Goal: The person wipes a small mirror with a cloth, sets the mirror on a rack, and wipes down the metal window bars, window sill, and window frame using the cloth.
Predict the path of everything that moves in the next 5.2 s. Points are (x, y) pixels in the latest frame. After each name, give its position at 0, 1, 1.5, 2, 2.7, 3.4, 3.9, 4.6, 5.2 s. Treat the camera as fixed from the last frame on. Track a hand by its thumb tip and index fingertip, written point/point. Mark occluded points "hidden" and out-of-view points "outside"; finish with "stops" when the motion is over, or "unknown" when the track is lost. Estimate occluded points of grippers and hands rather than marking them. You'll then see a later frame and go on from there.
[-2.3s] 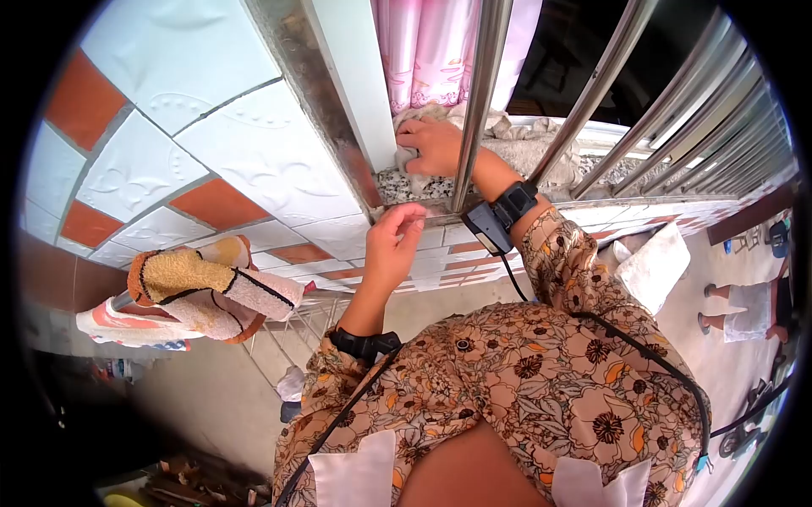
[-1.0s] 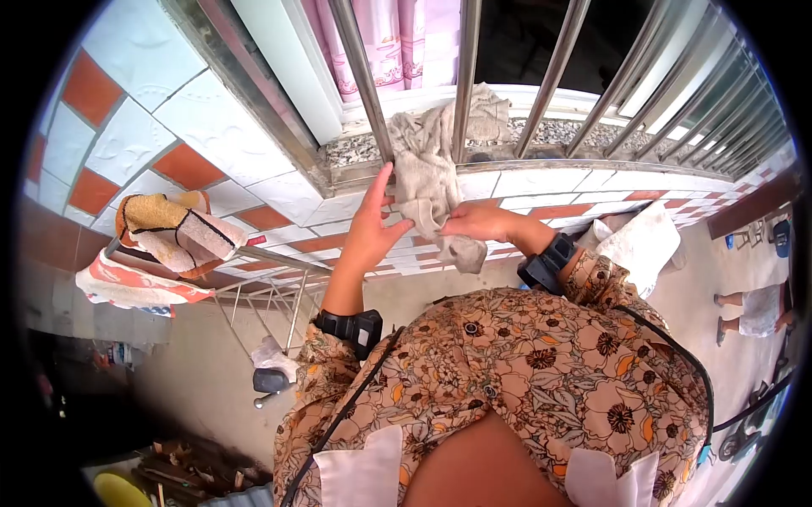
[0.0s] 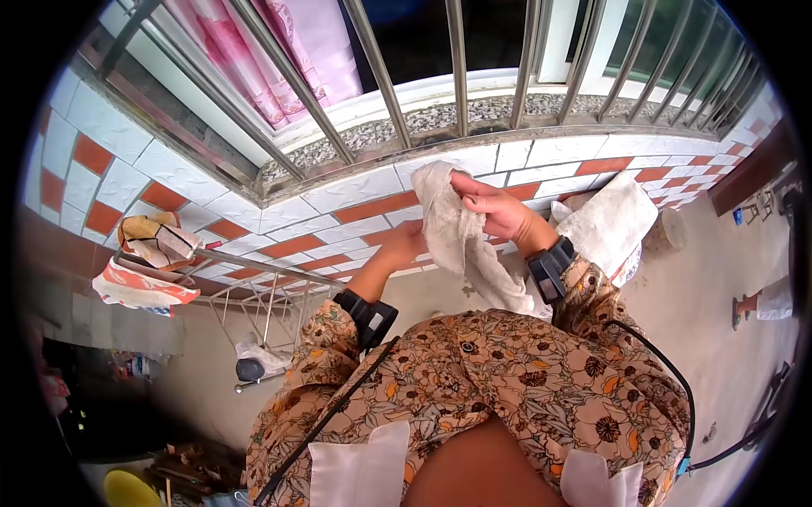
beige cleaning cloth: (457, 234) (440, 153) (559, 171) (555, 151) (522, 152) (497, 135) (472, 112) (469, 121) (498, 123)
left hand: (437, 231)/(439, 225) (477, 167)/(470, 139) (490, 213)/(492, 195) (477, 57)/(484, 65) (468, 136)/(469, 129) (476, 109)/(476, 96) (419, 99)/(414, 89) (475, 100)/(467, 107) (468, 73)/(474, 76)
right hand: (464, 195)/(433, 177) (533, 166)/(529, 141) (594, 129)/(580, 117) (586, 124)/(576, 110) (508, 96)/(512, 87) (515, 121)/(519, 107) (510, 74)/(508, 63) (487, 104)/(486, 101) (584, 152)/(576, 144)

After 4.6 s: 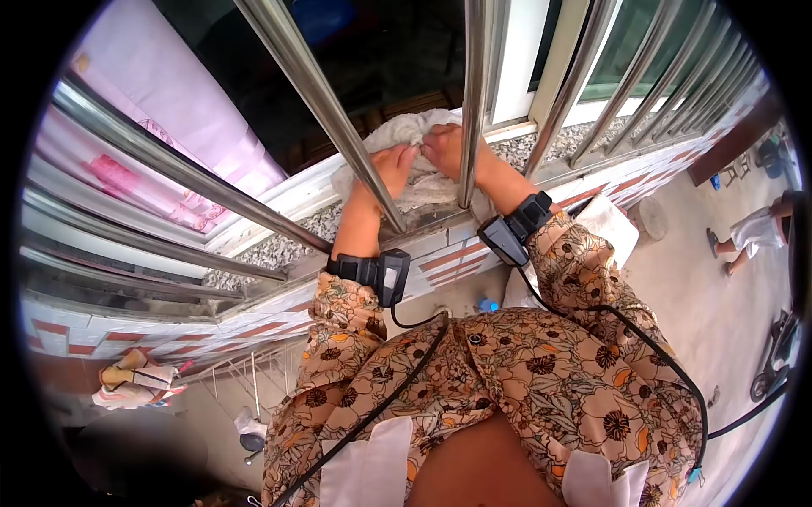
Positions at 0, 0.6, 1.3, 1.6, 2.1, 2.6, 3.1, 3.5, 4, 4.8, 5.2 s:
beige cleaning cloth: (412, 162) (446, 171) (464, 182) (464, 182) (464, 182) (457, 170) (460, 175) (457, 175) (466, 171) (435, 173) (459, 216)
white-framed sliding window pane: (520, 61) (520, 61) (500, 26) (518, 31) (527, 58) (527, 58) (527, 58) (545, 44) (537, 42) (540, 55) (540, 55)
left hand: (412, 152)/(405, 157) (395, 126)/(407, 119) (465, 51)/(459, 62) (501, 57)/(493, 57) (487, 168)/(475, 143) (463, 110)/(452, 115) (487, 119)/(479, 123) (464, 128)/(450, 130) (493, 119)/(490, 122) (403, 159)/(384, 155) (488, 255)/(478, 246)
right hand: (430, 149)/(428, 142) (556, 221)/(546, 209) (580, 281)/(576, 274) (580, 288)/(575, 284) (535, 267)/(530, 260) (549, 285)/(543, 280) (577, 193)/(574, 185) (521, 60)/(513, 52) (522, 51)/(515, 47) (594, 182)/(596, 185) (500, 263)/(481, 227)

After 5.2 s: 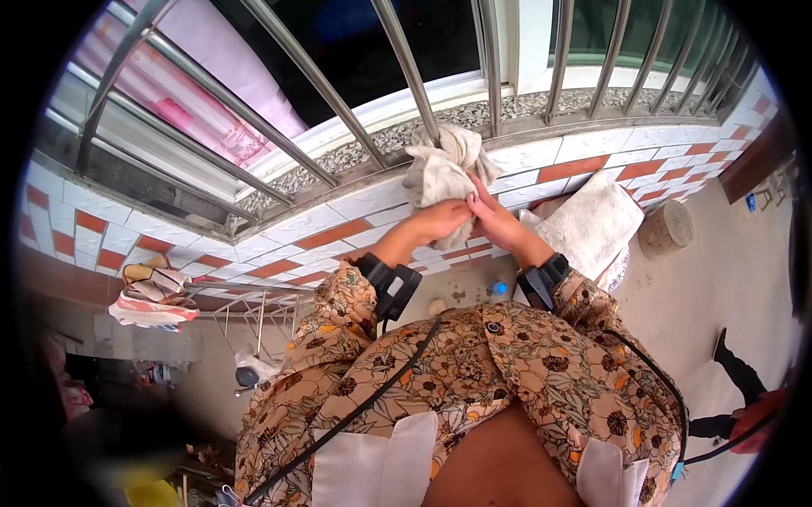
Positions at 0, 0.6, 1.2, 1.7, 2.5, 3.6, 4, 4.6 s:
beige cleaning cloth: (448, 171) (399, 137) (380, 139) (377, 143) (342, 130) (329, 135) (350, 135) (309, 160)
left hand: (466, 201)/(462, 197) (294, 183)/(302, 177) (349, 126)/(348, 104) (323, 143)/(313, 140) (326, 153)/(323, 153) (233, 227)/(239, 215) (240, 208)/(234, 190) (267, 174)/(263, 177)
right hand: (467, 198)/(460, 175) (395, 71)/(396, 66) (357, 124)/(374, 117) (409, 151)/(413, 140) (353, 127)/(366, 125) (294, 168)/(296, 148) (294, 145)/(322, 143) (297, 152)/(307, 149)

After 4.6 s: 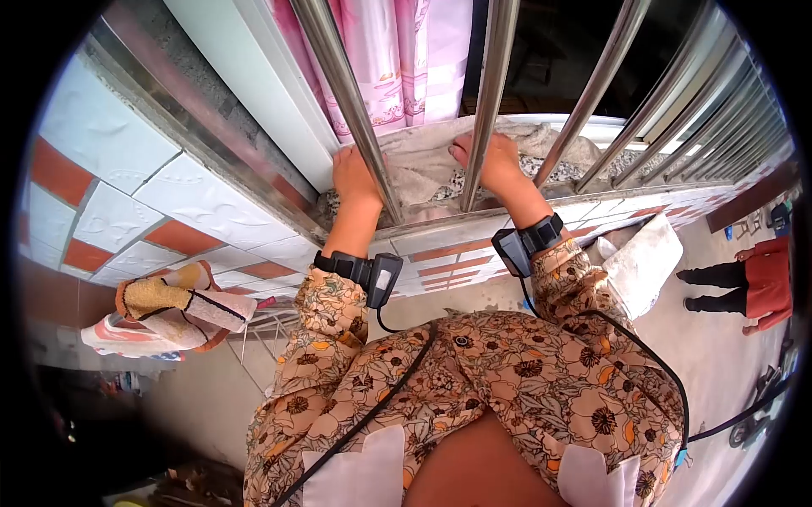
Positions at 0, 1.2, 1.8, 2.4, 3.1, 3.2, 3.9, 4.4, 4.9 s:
beige cleaning cloth: (444, 152) (407, 155) (365, 139) (415, 157) (484, 256) (482, 257) (465, 250) (483, 235) (408, 191)
left hand: (381, 156)/(369, 158) (331, 239)/(334, 228) (331, 241)/(335, 231) (331, 236)/(335, 227) (365, 253)/(367, 244) (373, 259)/(377, 248) (444, 267)/(449, 245) (366, 197)/(365, 180) (374, 211)/(363, 186)
right hand: (460, 142)/(464, 140) (373, 128)/(381, 130) (325, 145)/(319, 131) (380, 185)/(380, 167) (482, 350)/(504, 338) (490, 358)/(509, 349) (466, 270)/(468, 227) (465, 215)/(466, 178) (407, 160)/(410, 144)

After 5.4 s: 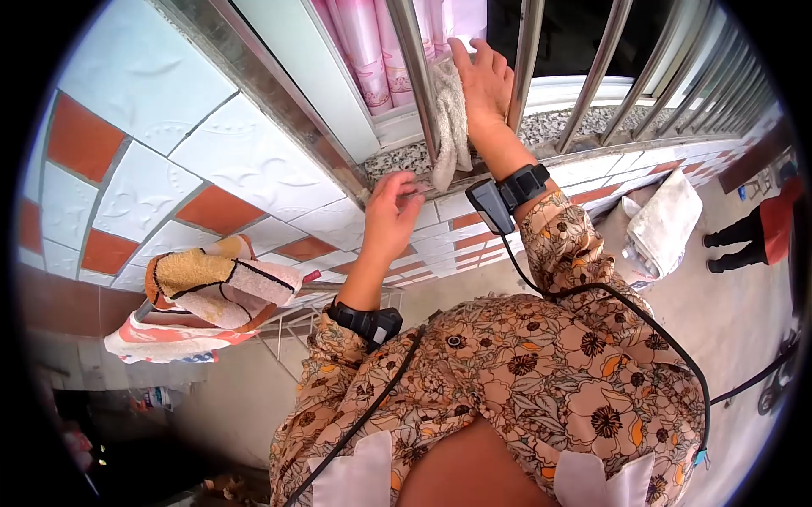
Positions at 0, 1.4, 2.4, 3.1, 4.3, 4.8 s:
beige cleaning cloth: (449, 117) (456, 108) (502, 127) (547, 220) (445, 179) (478, 173)
left hand: (418, 199)/(411, 176) (418, 209)/(418, 194) (425, 221)/(427, 205) (534, 241)/(538, 218) (442, 120)/(415, 133) (465, 139)/(458, 124)
right hand: (450, 76)/(446, 54) (371, 122)/(391, 126) (463, 192)/(485, 191) (580, 183)/(568, 187) (589, 229)/(583, 222) (582, 239)/(576, 233)

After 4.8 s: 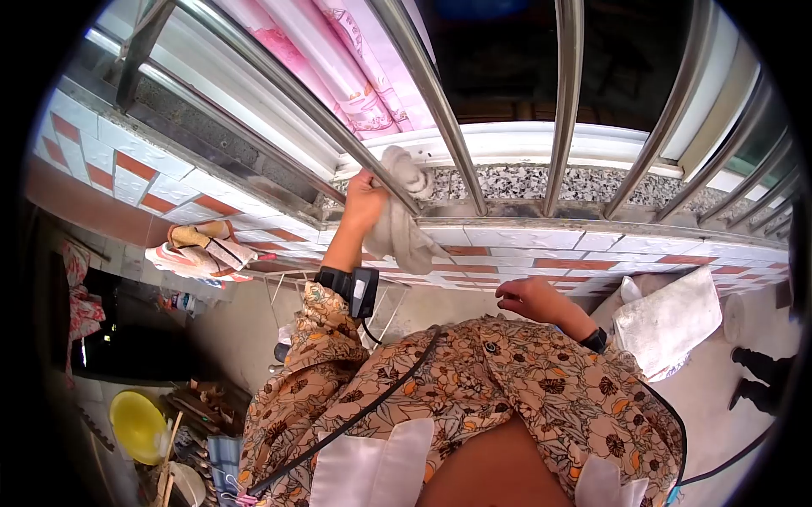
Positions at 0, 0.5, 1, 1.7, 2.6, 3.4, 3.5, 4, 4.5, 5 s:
beige cleaning cloth: (400, 213) (426, 183) (395, 203) (396, 281) (313, 289) (317, 244) (298, 243) (322, 219) stops
left hand: (395, 180)/(395, 164) (428, 149)/(430, 144) (418, 175)/(403, 158) (380, 257)/(383, 250) (297, 272)/(303, 268) (304, 260)/(305, 236) (298, 258)/(299, 237) (305, 252)/(305, 236) (311, 249)/(311, 235) (312, 257)/(313, 243)
right hand: (502, 304)/(502, 295) (524, 307)/(524, 299) (533, 307)/(534, 300) (437, 264)/(428, 238) (390, 311)/(388, 299) (298, 218)/(300, 189) (283, 194)/(294, 162) (325, 151)/(334, 142) (324, 128)/(322, 133) (306, 165)/(341, 161)

